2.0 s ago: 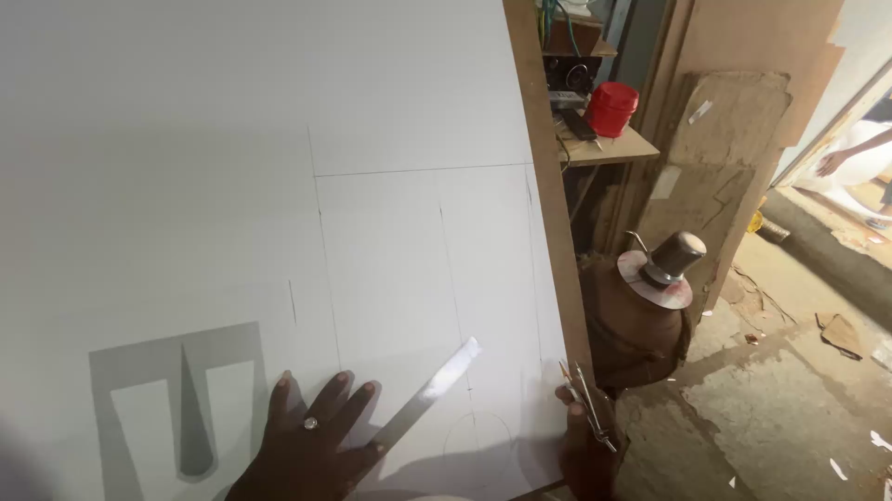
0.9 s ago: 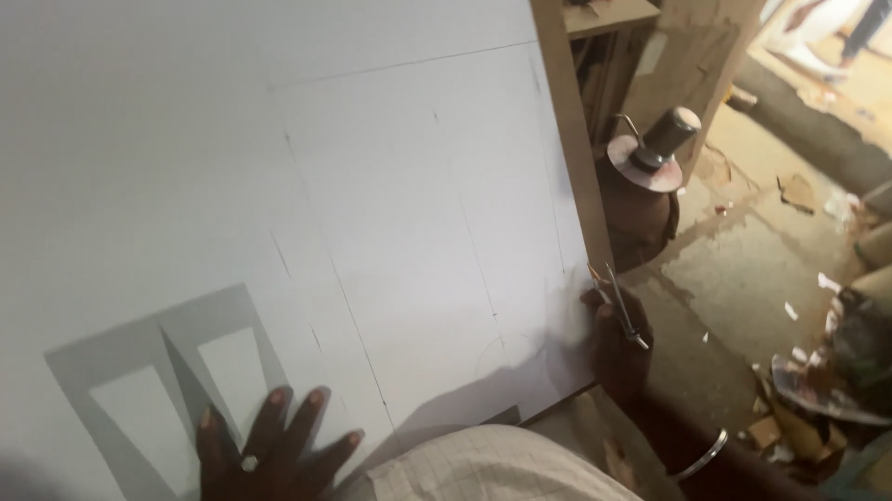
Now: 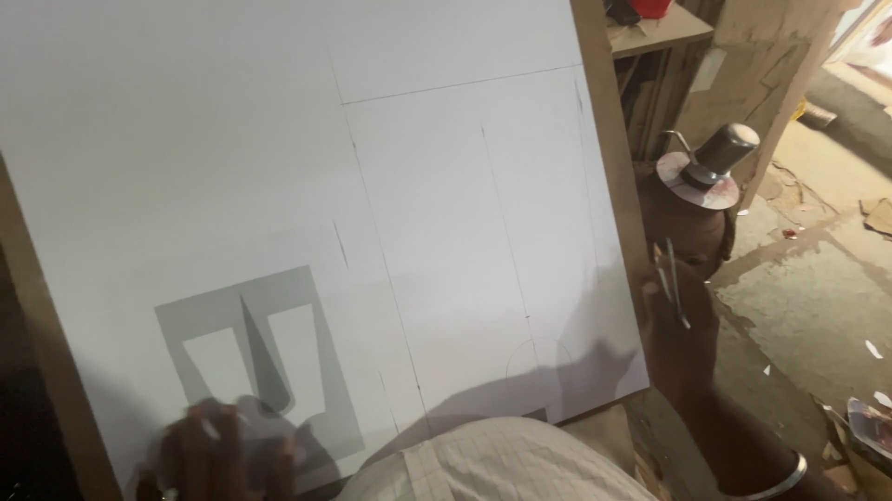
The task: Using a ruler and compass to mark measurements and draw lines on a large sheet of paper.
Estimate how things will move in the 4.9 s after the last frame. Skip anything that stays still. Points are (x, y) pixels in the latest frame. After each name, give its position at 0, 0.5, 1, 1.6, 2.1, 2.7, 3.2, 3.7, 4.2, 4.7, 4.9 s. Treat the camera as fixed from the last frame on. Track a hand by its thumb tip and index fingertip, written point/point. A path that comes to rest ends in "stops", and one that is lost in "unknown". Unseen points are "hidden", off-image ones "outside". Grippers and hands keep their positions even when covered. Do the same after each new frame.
steel ruler: (530, 416) (530, 416) (530, 416) (530, 416) (530, 416) (530, 416) (530, 416) (328, 471) (337, 470) hidden hidden
metal drawing compass with pencil: (672, 284) (681, 249) (675, 241) (663, 191) (657, 165) (662, 161) (661, 172) (656, 195) (659, 200) stops
large white paper sheet: (328, 146) (353, 163) (348, 163) (350, 162) (349, 160) (356, 161) stops
left hand: (287, 427)/(238, 399) (187, 430)/(124, 417) (205, 437)/(172, 424) (212, 433)/(161, 415) (211, 437)/(158, 419) (207, 432)/(163, 414) (231, 440)/(179, 413) outside/(326, 478) (333, 498)/(317, 475) (328, 490)/(311, 475) (329, 491)/(315, 480)
right hand: (653, 290)/(658, 266) (659, 252)/(660, 227) (644, 250)/(648, 230) (634, 207)/(640, 187) (629, 174)/(629, 169) (625, 179)/(637, 167) (626, 188)/(638, 176) (625, 207)/(630, 199) (628, 211)/(632, 206) stops

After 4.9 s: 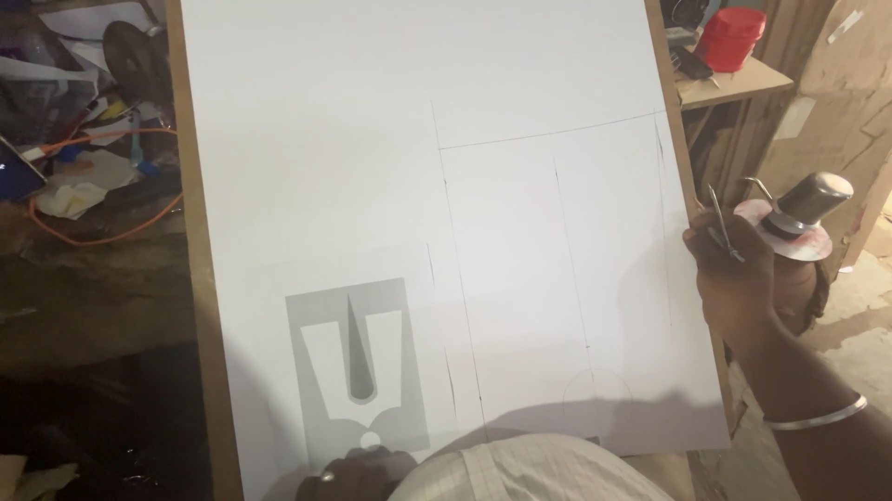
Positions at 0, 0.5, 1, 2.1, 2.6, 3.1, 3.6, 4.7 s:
steel ruler: hidden hidden (416, 459) (434, 383) (477, 302) (523, 203) (541, 194) (531, 184)
metal drawing compass with pencil: (721, 227) (720, 228) (715, 229) (721, 246) (716, 257) (714, 259) (711, 263) (718, 283)
left hand: (393, 486)/(381, 474) (386, 483)/(371, 476) (402, 486)/(408, 442) (355, 440)/(367, 399) (390, 336)/(408, 309) (451, 220)/(459, 205) (461, 212)/(471, 202) (455, 235)/(463, 216)
right hand: (689, 235)/(694, 229) (688, 236)/(692, 230) (683, 238)/(686, 232) (695, 255)/(694, 245) (691, 266)/(694, 254) (689, 267)/(697, 251) (688, 269)/(695, 252) (693, 282)/(697, 271)

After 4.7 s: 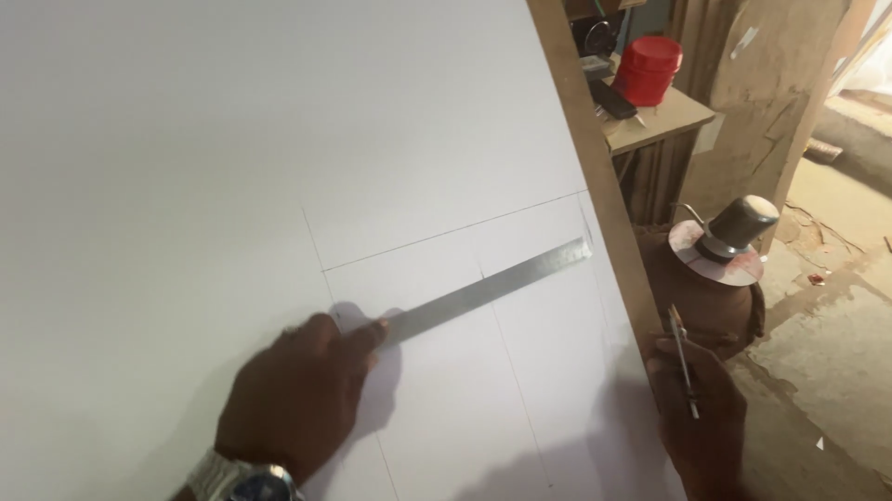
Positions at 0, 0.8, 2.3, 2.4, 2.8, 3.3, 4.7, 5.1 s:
steel ruler: (460, 302) (438, 436) (462, 354) (465, 356) (528, 352) (583, 334) (588, 340) (596, 340)
metal drawing compass with pencil: (684, 362) hidden (488, 403) (492, 408) (547, 399) (604, 375) (603, 384) (607, 384)
left hand: (370, 360)/(379, 324) outside unknown
right hand: (657, 362)/(659, 346) (594, 297)/(592, 268) (476, 420)/(468, 399) (476, 424)/(465, 398) (535, 403)/(528, 387) (585, 377)/(586, 350) (579, 387)/(584, 365) (583, 385)/(591, 367)

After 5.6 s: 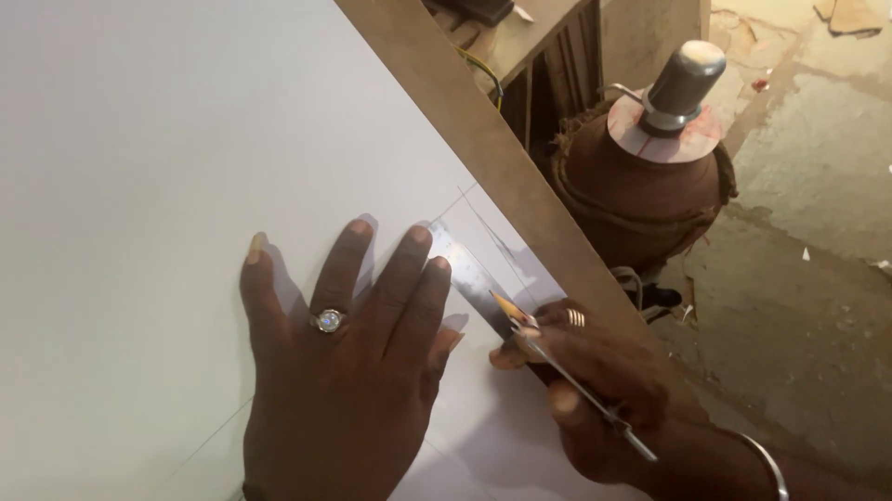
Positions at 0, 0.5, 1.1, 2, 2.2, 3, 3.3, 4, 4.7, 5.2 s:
steel ruler: (544, 362) (556, 340) (562, 332) (558, 345) (551, 342) (549, 341) (549, 341) (548, 345) stops
metal drawing compass with pencil: (569, 376) (622, 330) (633, 332) (608, 354) (599, 353) (573, 361) (570, 362) (566, 365) (562, 368) (560, 372)
left hand: (457, 330)/(431, 268) (461, 316)/(437, 253) (470, 313)/(445, 249) (467, 328)/(442, 269) (468, 330)/(446, 268) (468, 335)/(444, 274) (467, 335)/(445, 275) (467, 337)/(444, 277) stops
right hand: (563, 392)/(540, 341) (596, 332)/(588, 302) (619, 327)/(607, 297) (586, 358)/(580, 323) (569, 356)/(561, 328) (546, 347)/(548, 335) (543, 349)/(542, 336) (539, 352)/(538, 336) stops

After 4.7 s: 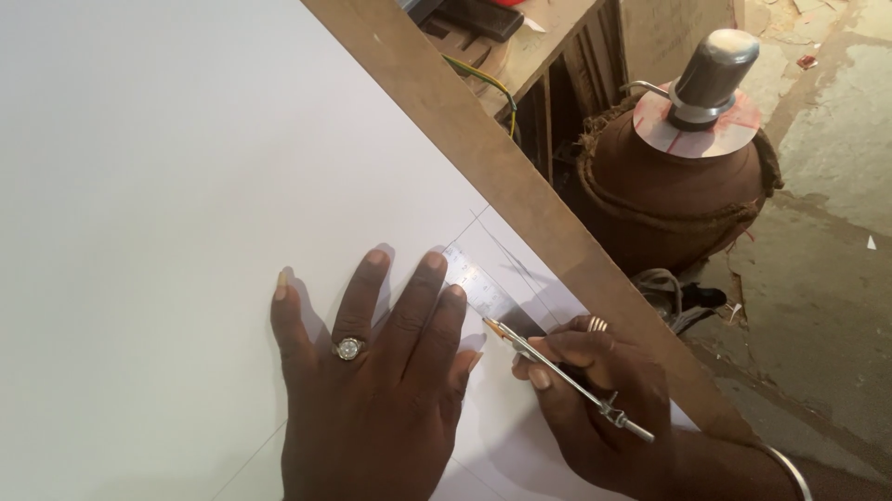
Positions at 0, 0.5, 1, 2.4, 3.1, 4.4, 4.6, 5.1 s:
steel ruler: (552, 362) (553, 362) (560, 379) (509, 374) (508, 365) (507, 374) (510, 381) (544, 410)
metal drawing compass with pencil: (567, 379) (565, 383) (592, 391) (555, 394) (545, 385) (527, 400) (566, 398) (602, 413)
left hand: (471, 353)/(444, 298) (473, 356)/(444, 299) (472, 357)/(447, 302) (446, 371)/(414, 310) (445, 367)/(415, 309) (443, 374)/(411, 316) (442, 375)/(410, 319) (443, 410)/(405, 355)
right hand: (541, 367)/(540, 350) (538, 367)/(538, 349) (560, 381)/(555, 369) (531, 373)/(523, 350) (521, 364)/(518, 348) (502, 380)/(506, 368) (541, 381)/(530, 359) (598, 413)/(572, 401)

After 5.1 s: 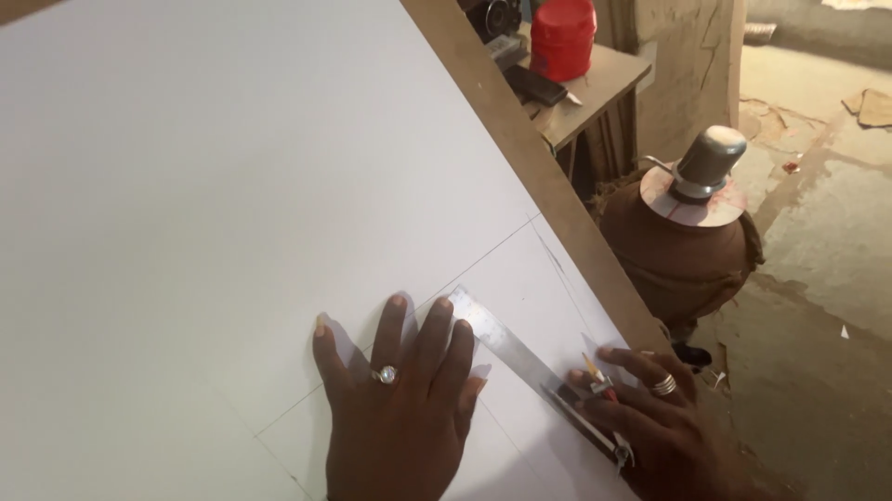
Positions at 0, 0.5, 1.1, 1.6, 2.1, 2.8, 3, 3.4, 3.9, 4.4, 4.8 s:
steel ruler: (560, 395) (561, 382) (533, 338) (527, 335) stops
metal drawing compass with pencil: (605, 411) (636, 336) (586, 266) (584, 263) (582, 265) (583, 262) (600, 286) (544, 320) (527, 335) (611, 256) (606, 258)
left hand: (479, 381)/(455, 329) (472, 496)/(441, 432) (559, 480)/(474, 402) (562, 468)/(470, 396) (558, 463)/(472, 393) (561, 431)/(493, 368) stops
right hand: (602, 411)/(580, 398) (593, 357)/(614, 316) (554, 295)/(575, 250) (550, 288)/(575, 248) (552, 287)/(574, 248) (555, 286)/(577, 246) (584, 285)/(578, 242) (526, 338)/(509, 328) (510, 354)/(501, 345) (605, 266)/(584, 250) (603, 274)/(578, 254)

